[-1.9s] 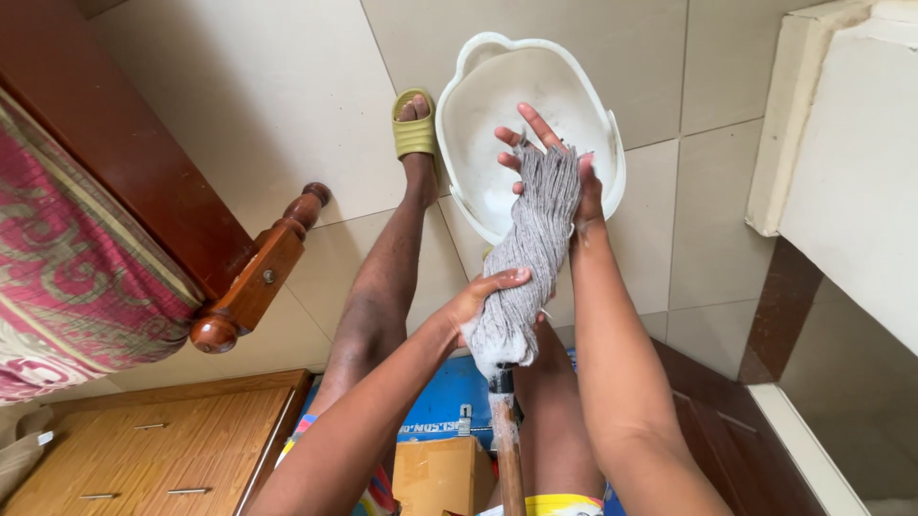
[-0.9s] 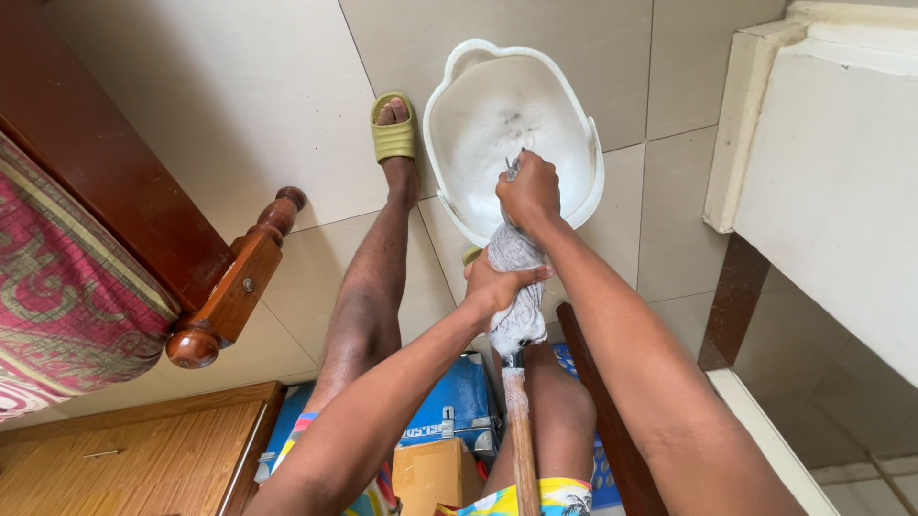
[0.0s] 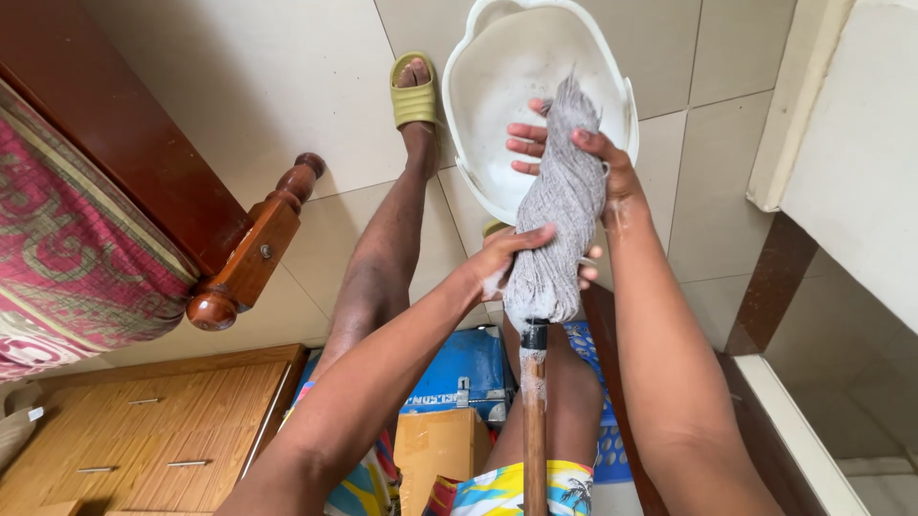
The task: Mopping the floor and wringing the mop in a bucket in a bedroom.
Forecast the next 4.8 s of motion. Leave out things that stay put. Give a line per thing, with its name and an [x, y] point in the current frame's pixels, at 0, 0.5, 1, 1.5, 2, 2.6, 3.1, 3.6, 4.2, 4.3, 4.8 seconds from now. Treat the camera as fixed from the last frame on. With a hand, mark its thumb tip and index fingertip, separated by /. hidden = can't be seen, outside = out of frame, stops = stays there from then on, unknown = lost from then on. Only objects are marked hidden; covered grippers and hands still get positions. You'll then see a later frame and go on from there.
grey string mop with wooden handle: [542, 290] [569, 320] [556, 339] [556, 334] [556, 345] [567, 355] [597, 369] [586, 350] [589, 345] [590, 345] [582, 351]
left hand: [555, 234]/[582, 233] [611, 283]/[596, 238] [596, 276]/[537, 213] [603, 262]/[553, 204] [556, 219]/[606, 247] [570, 368]/[604, 322] [647, 342]/[633, 334] [619, 297]/[595, 276] [617, 290]/[574, 259] [617, 293]/[565, 257] [613, 301]/[579, 266]
right hand: [583, 132]/[537, 109] [546, 176]/[556, 146] [539, 165]/[591, 127] [545, 145]/[581, 125] [659, 140]/[573, 140] [627, 199]/[595, 151] [550, 215]/[581, 144] [538, 184]/[578, 121] [546, 169]/[589, 115] [549, 170]/[594, 118] [554, 175]/[602, 124]

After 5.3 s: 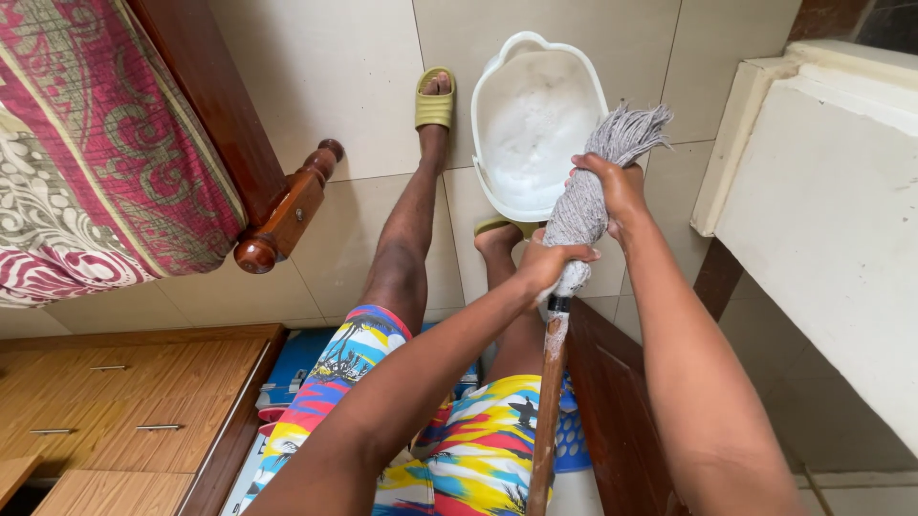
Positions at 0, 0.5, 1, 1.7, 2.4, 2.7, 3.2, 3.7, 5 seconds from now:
grey string mop with wooden handle: [562, 292] [561, 296] [558, 305] [575, 327] [570, 337] [567, 333] [552, 324] [552, 298] [557, 303]
left hand: [592, 252]/[565, 229] [601, 240]/[587, 212] [545, 236]/[621, 255] [609, 302]/[595, 271] [597, 291]/[566, 277] [592, 291]/[559, 274] [601, 271]/[549, 222] [571, 229]/[598, 242] [590, 259]/[577, 247]
right hand: [579, 157]/[576, 162] [641, 141]/[589, 146] [673, 140]/[642, 92] [580, 122]/[586, 168] [543, 160]/[559, 181] [545, 156]/[557, 180] [591, 125]/[585, 151] [660, 160]/[586, 147] [555, 161]/[584, 142]

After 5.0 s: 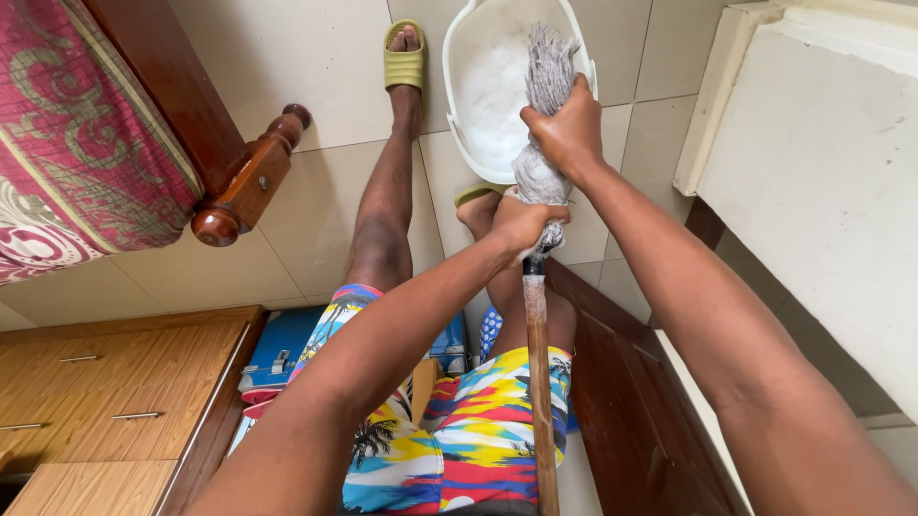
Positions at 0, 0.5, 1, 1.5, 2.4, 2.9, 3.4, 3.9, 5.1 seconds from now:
grey string mop with wooden handle: [535, 264] [537, 262] [536, 256] [526, 245] [491, 168] [529, 246] [509, 156] hidden hidden
left hand: [567, 215]/[554, 203] [570, 214]/[541, 196] [584, 200]/[555, 175] [581, 137]/[552, 144] outside [446, 36]/[414, 12] [530, 370]/[505, 255] outside unknown
right hand: [527, 109]/[557, 88] [544, 105]/[569, 93] [593, 90]/[574, 96] [545, 255]/[498, 302] [507, 259]/[480, 315] [538, 318]/[502, 328] [551, 61]/[477, 123] outside/[439, 210] unknown

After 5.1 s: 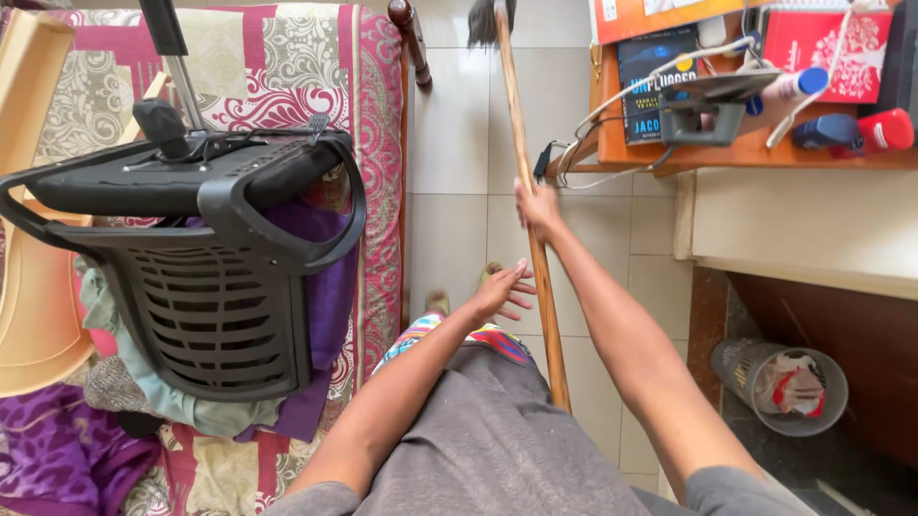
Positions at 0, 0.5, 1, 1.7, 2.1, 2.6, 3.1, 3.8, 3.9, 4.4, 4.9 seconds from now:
grey string mop with wooden handle: [522, 165] [484, 60] outside outside outside [504, 168] [522, 241] [458, 78] [456, 50] outside outside
left hand: [522, 264]/[530, 276] [506, 118]/[510, 126] [481, 33]/[470, 44] [426, 87]/[425, 84] [452, 122]/[448, 106] [524, 241]/[527, 218] [548, 250]/[540, 247] [487, 102]/[475, 111] [486, 84]/[475, 92] [457, 13]/outside [430, 86]/[415, 63]
right hand: [516, 181]/[519, 199] [502, 156]/[514, 156] [490, 46]/[487, 60] outside [525, 86]/[523, 85] [556, 286]/[548, 311] [614, 211]/[610, 257] [484, 114]/[481, 101] [478, 102]/[488, 91] outside [489, 49]/[469, 57]

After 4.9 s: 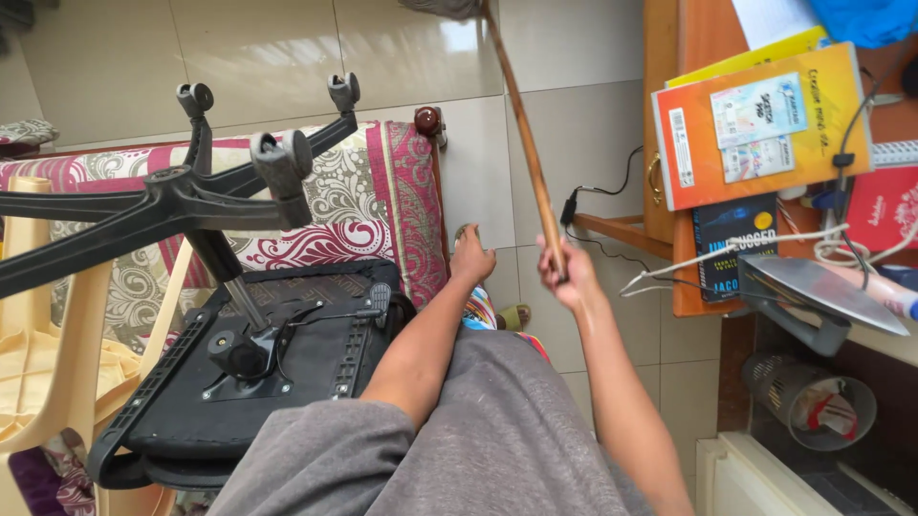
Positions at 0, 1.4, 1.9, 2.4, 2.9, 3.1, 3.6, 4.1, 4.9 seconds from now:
grey string mop with wooden handle: [522, 122] [574, 117] [591, 112] [606, 135] [610, 136] [597, 138] [521, 146] [592, 202] [618, 172]
left hand: [493, 250]/[473, 224] [555, 176]/[570, 137] [596, 185]/[594, 148] [614, 168]/[616, 144] [613, 196]/[606, 194] [603, 201]/[596, 197] [534, 183]/[524, 180] [601, 206]/[581, 218] [622, 211]/[612, 198]
right hand: [563, 236]/[540, 240] [582, 235]/[576, 240] [599, 238]/[574, 231] [592, 211]/[573, 204] [622, 263]/[623, 255] [676, 263]/[649, 264] [660, 234]/[634, 265] [755, 277]/[719, 330] [567, 243]/[568, 240]

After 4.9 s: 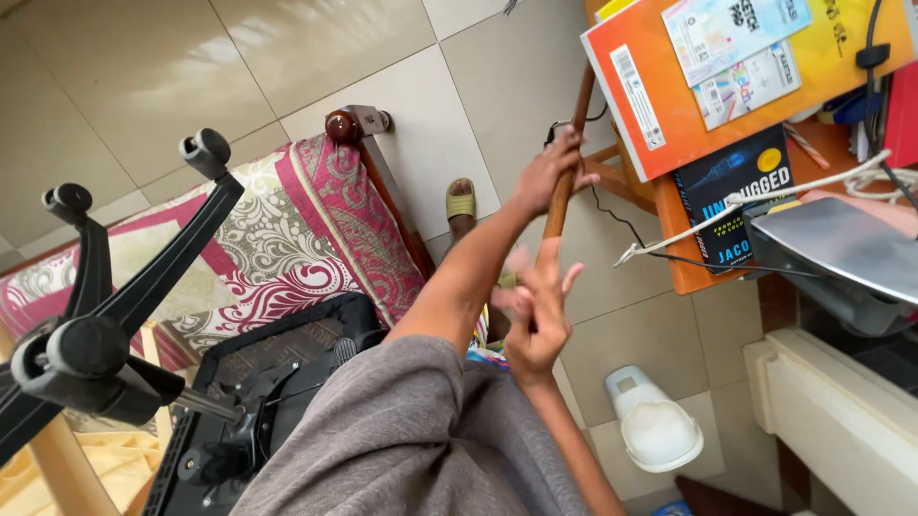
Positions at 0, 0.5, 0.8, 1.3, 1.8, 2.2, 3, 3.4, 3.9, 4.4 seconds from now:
grey string mop with wooden handle: [571, 151] [557, 247] [487, 312] [516, 409] [544, 284] [553, 219] [522, 319] [499, 334] [492, 397] [588, 504]
left hand: [596, 179]/[581, 163] [599, 274]/[592, 270] [551, 316]/[540, 315] [585, 387]/[560, 383] [577, 290]/[572, 259] [533, 291]/[511, 251] [596, 317]/[575, 303] [562, 336]/[559, 331] [537, 344]/[521, 345] [601, 418]/[579, 420]
right hand: [513, 295]/[517, 284] [766, 496]/[690, 500] outside outside [547, 450]/[562, 471] [538, 240]/[552, 273] outside outside outside outside

